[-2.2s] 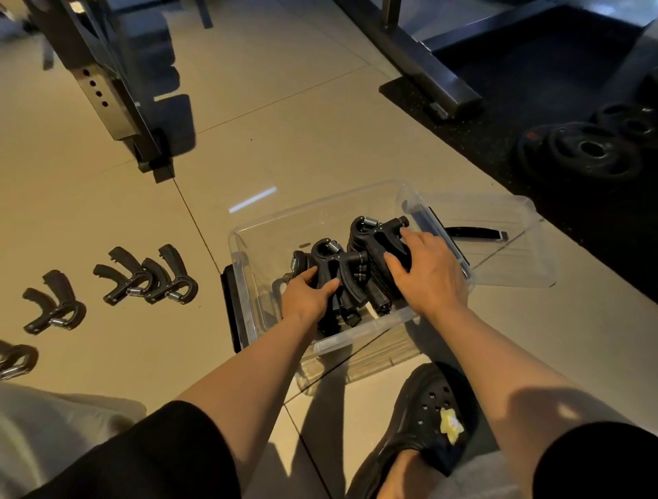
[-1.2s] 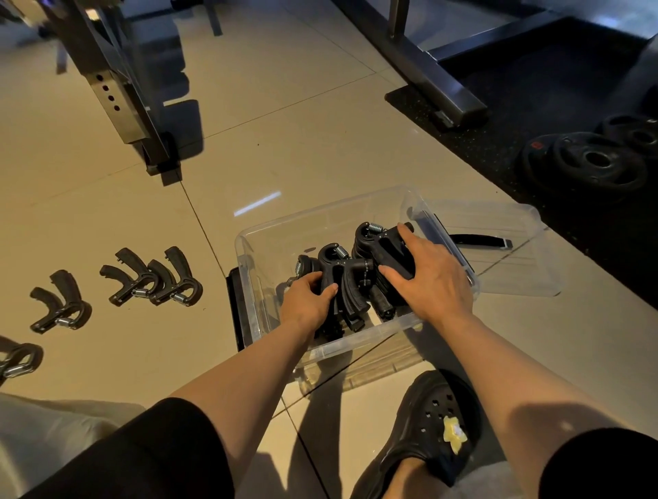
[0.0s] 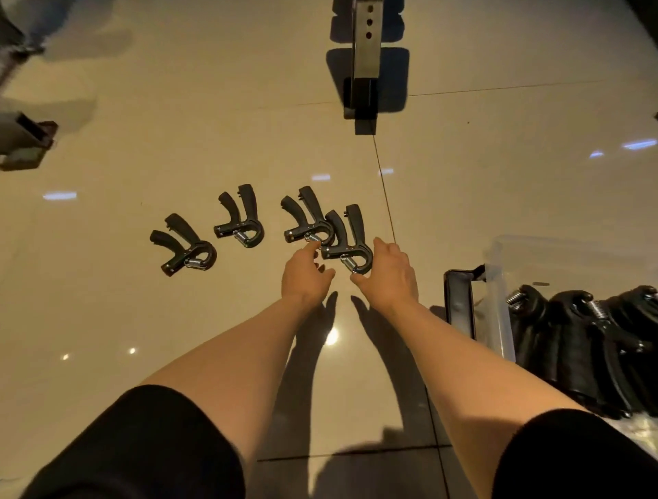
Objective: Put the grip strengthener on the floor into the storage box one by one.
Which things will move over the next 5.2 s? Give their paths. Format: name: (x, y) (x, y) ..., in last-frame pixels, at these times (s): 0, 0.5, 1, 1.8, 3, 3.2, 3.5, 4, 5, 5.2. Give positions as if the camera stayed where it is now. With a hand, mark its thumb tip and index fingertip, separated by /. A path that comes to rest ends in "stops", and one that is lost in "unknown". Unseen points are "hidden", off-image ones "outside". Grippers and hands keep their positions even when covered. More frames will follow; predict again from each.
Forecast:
black grip strengthener: (347, 243) (349, 240) (354, 212) (489, 231) (618, 330) (616, 332) (617, 337) (603, 331) (599, 322) (598, 320)
left hand: (333, 268)/(319, 238) (334, 266)/(335, 239) (329, 219)/(323, 185) (458, 240)/(505, 163) (651, 356)/(599, 350) outside/(591, 354) outside/(602, 308) (595, 396)/(628, 313) (490, 374)/(496, 281) (332, 351)/(328, 269)
right hand: (353, 271)/(376, 237) (349, 263)/(366, 246) (356, 240)/(370, 211) (562, 283)/(578, 183) outside outside outside outside (656, 322)/outside (482, 278)/(527, 208)

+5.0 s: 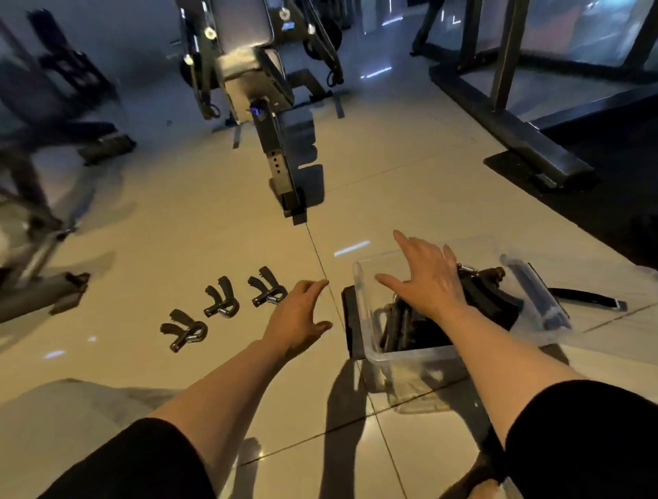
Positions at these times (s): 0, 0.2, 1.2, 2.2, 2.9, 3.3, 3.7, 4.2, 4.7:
black grip strengthener: (268, 289) (268, 289) (271, 290) (277, 272) (356, 248) (431, 253) (435, 281) (448, 276) (440, 286)
left hand: (334, 322)/(326, 276) (260, 337)/(251, 296) (267, 305)/(257, 290) (265, 277)/(262, 238) (349, 272)/(325, 238) (433, 269)/(415, 261) (425, 284)/(418, 291) (430, 278)/(423, 287) (430, 287)/(418, 286)
right hand: (379, 271)/(399, 228) (315, 276)/(331, 241) (270, 299)/(280, 285) (286, 286)/(287, 271) (372, 263)/(393, 233) (461, 266)/(459, 255) (492, 288)/(499, 278) (509, 285)/(515, 250) (505, 285)/(516, 252)

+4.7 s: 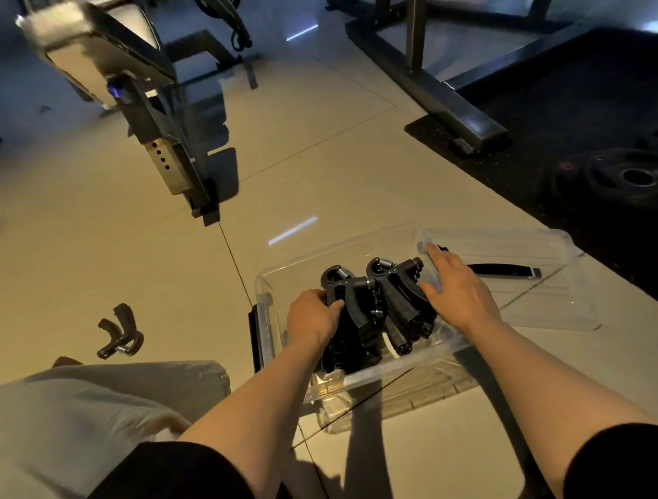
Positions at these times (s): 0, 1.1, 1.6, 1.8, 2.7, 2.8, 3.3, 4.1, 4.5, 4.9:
black grip strengthener: (77, 377) (77, 377) (77, 377) (77, 377) (77, 379) (79, 386) (54, 383) (81, 390) (271, 311) (352, 293)
left hand: (342, 297)/(331, 295) (177, 378)/(129, 329) outside outside (75, 405)/(60, 388) (75, 408)/(61, 395) (57, 407)/(12, 401) (61, 449)/(31, 371) (248, 358)/(233, 295) (348, 314)/(328, 283)
right hand: (421, 280)/(429, 241) (271, 310)/(282, 245) outside outside (87, 408)/(82, 373) (89, 412)/(83, 376) (59, 381)/(60, 359) (48, 377)/(8, 351) (293, 284)/(294, 217) (475, 303)/(483, 260)

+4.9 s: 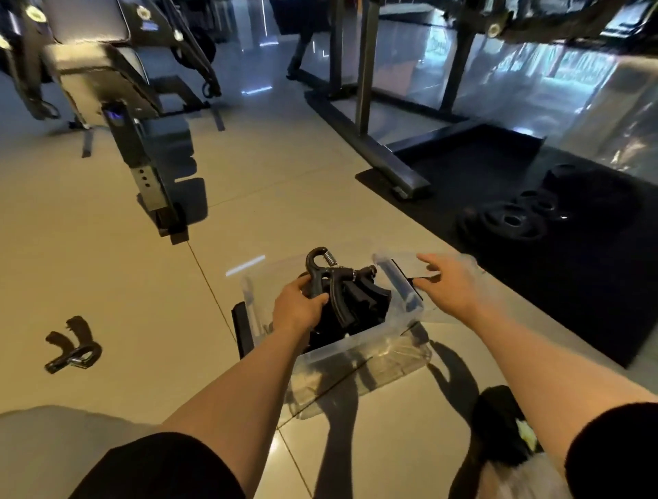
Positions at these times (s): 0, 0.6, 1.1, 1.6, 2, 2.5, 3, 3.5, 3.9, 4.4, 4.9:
black grip strengthener: (72, 349) (72, 349) (72, 349) (72, 349) (72, 349) (72, 349) (72, 349) (72, 349) (72, 349) (77, 348) (90, 369)
black grip strengthener: (329, 282) (360, 276) (362, 277) (362, 278) (362, 279) (353, 279) stops
left hand: (329, 293)/(311, 274) (359, 278)/(348, 277) (386, 292)/(358, 285) (387, 301)/(348, 272) (379, 302)/(348, 278) (301, 311)/(284, 267) outside (34, 455)/outside (73, 394)/(37, 382) (69, 375)/(56, 369) (70, 387)/(63, 388)
right hand: (416, 279)/(420, 253) (398, 281)/(400, 259) (396, 283)/(392, 256) (398, 283)/(393, 257) (405, 289)/(398, 262) (367, 262)/(370, 243) (83, 387)/(94, 355) (96, 402)/(105, 374) (96, 364)/(102, 343) (74, 374)/(81, 349) (90, 379)/(110, 350)

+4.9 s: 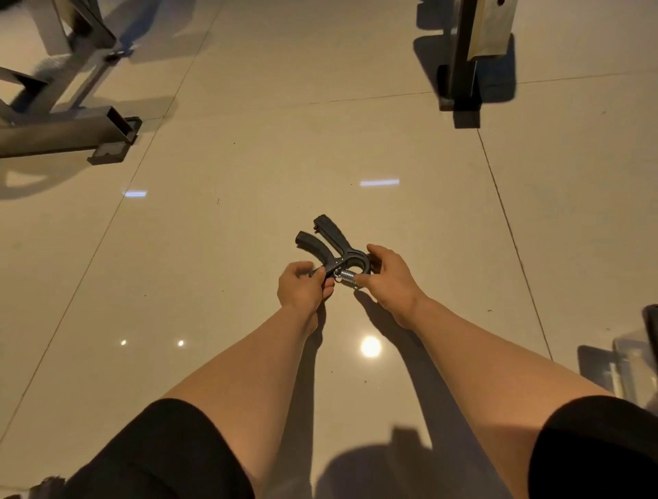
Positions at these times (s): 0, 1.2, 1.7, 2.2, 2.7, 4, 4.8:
black grip strengthener: (335, 254) outside outside outside outside outside outside

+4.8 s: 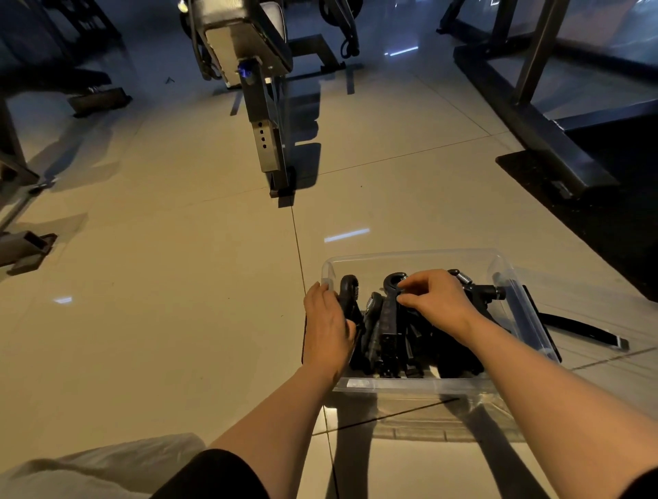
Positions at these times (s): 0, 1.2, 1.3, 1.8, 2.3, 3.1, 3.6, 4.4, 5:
black grip strengthener: (350, 303) (341, 284) (345, 283) (347, 306) (350, 309) (349, 323) stops
left hand: (344, 320)/(340, 305) (345, 312)/(319, 291) (349, 316)/(326, 290) (323, 304)/(330, 286) (322, 300)/(327, 284) (323, 302)/(328, 287) (323, 303)/(326, 287) (322, 304)/(325, 288) (415, 325)/(403, 305)
right hand: (398, 297)/(396, 284) (339, 289)/(356, 270) (347, 293)/(360, 268) (353, 312)/(346, 300) (358, 312)/(355, 288) (373, 315)/(358, 297) (344, 332)/(337, 307) (354, 327)/(356, 321) (436, 318)/(430, 298)

